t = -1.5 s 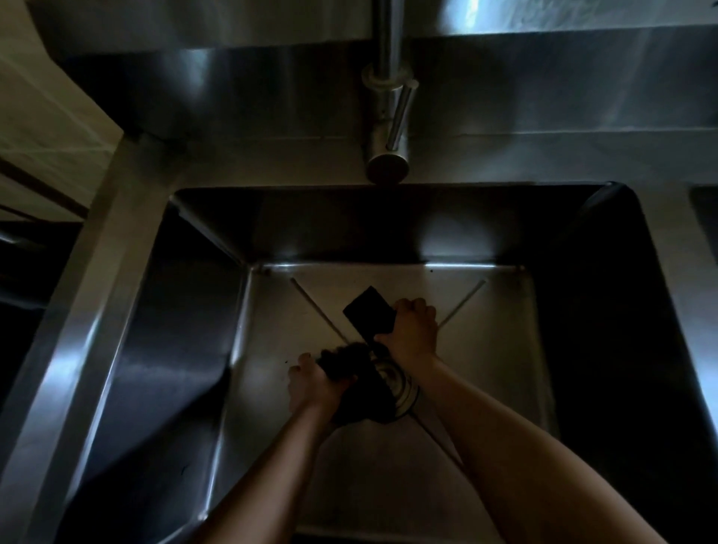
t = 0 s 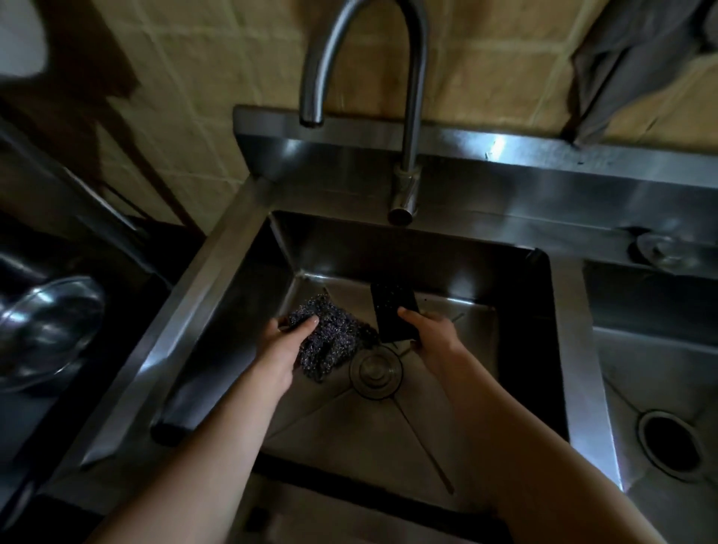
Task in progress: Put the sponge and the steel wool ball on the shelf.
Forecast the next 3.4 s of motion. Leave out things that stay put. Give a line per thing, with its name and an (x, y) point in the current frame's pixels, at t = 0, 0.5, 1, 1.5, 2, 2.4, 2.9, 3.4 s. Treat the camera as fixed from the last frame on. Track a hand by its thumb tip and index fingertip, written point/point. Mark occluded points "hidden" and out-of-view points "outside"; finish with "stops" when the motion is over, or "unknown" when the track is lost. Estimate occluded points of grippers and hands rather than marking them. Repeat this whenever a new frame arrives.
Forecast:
steel wool ball: (330, 335) (250, 357) (40, 451) outside hidden hidden hidden hidden
dark green sponge: (395, 311) (362, 309) (247, 291) outside hidden hidden hidden outside
left hand: (318, 320)/(301, 318) (217, 346)/(210, 337) outside outside unknown
right hand: (399, 311)/(402, 316) (361, 305)/(373, 308) (233, 299)/(265, 284) outside unknown

